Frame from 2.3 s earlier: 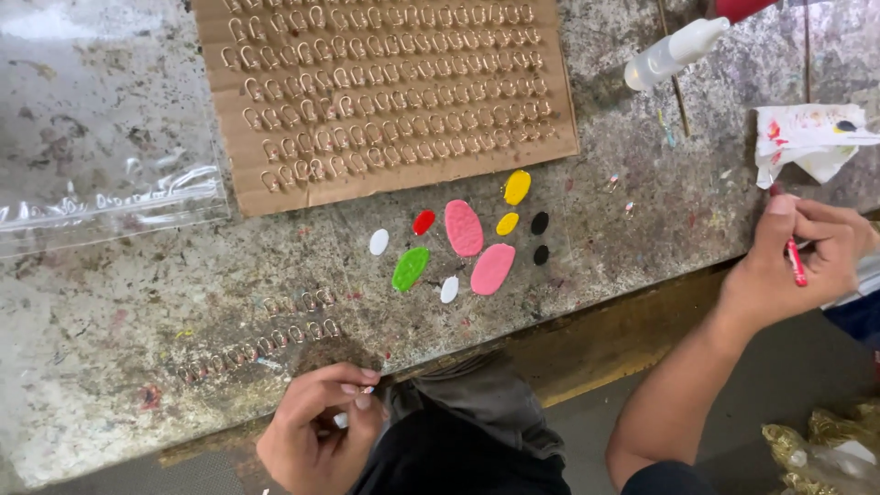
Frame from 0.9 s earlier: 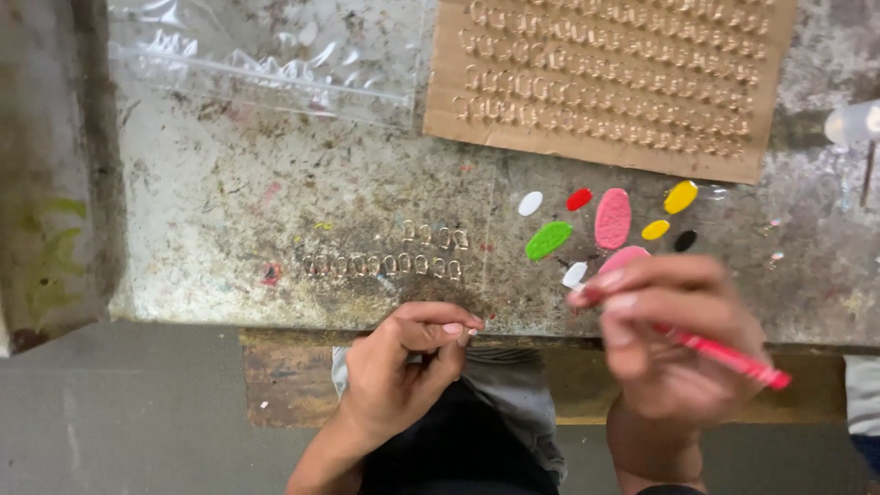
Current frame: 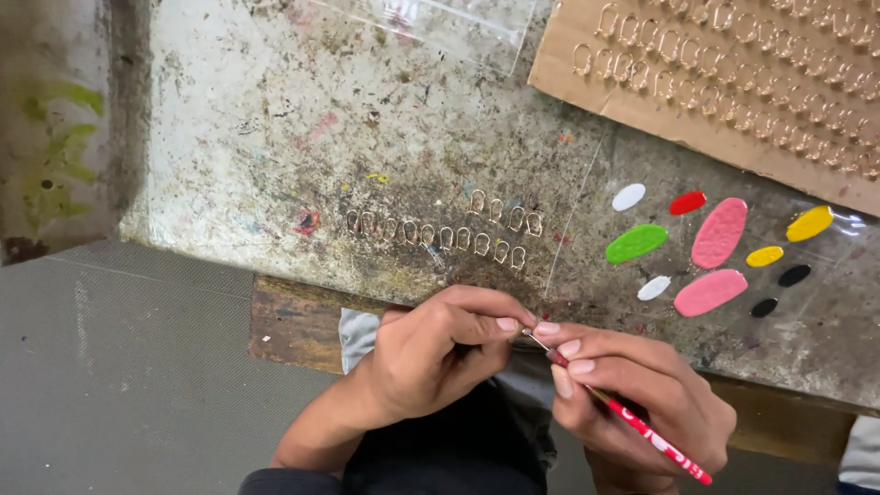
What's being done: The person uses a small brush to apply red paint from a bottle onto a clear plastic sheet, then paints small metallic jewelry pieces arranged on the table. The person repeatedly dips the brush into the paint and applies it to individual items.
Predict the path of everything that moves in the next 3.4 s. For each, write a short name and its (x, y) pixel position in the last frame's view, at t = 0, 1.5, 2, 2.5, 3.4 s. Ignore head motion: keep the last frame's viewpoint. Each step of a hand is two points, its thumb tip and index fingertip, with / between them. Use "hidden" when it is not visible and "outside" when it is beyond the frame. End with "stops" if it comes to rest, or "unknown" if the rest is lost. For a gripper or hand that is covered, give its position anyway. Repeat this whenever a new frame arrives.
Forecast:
red-handled fine brush: (619, 410) (612, 409) (613, 409) (617, 412) (744, 431)
right hand: (561, 360)/(579, 369) (553, 365)/(573, 371) (555, 367)/(574, 372) (561, 370)/(581, 372) (708, 398)/(740, 393)

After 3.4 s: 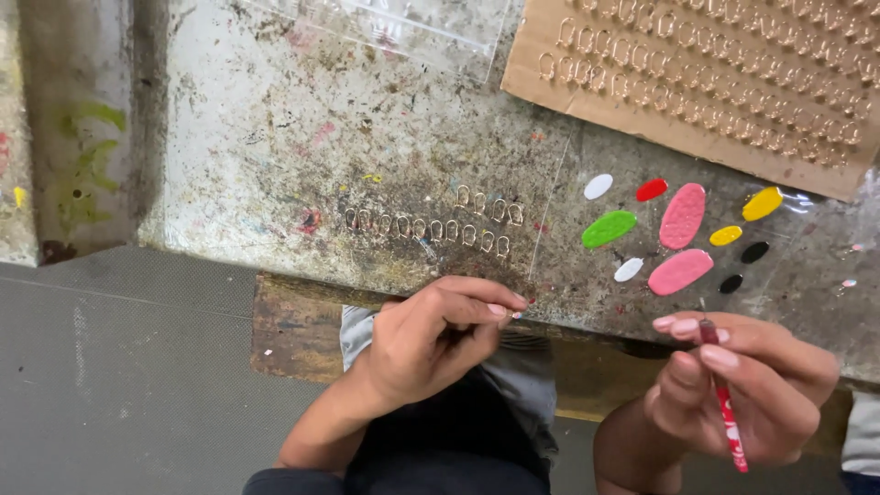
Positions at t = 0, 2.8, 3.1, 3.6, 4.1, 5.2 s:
red-handled fine brush: (722, 389) hidden outside (733, 391) (756, 399) (795, 399)
left hand: (500, 318)/(487, 317) (504, 313)/(508, 312) (496, 315)/(498, 314) (496, 317)/(498, 316) stops

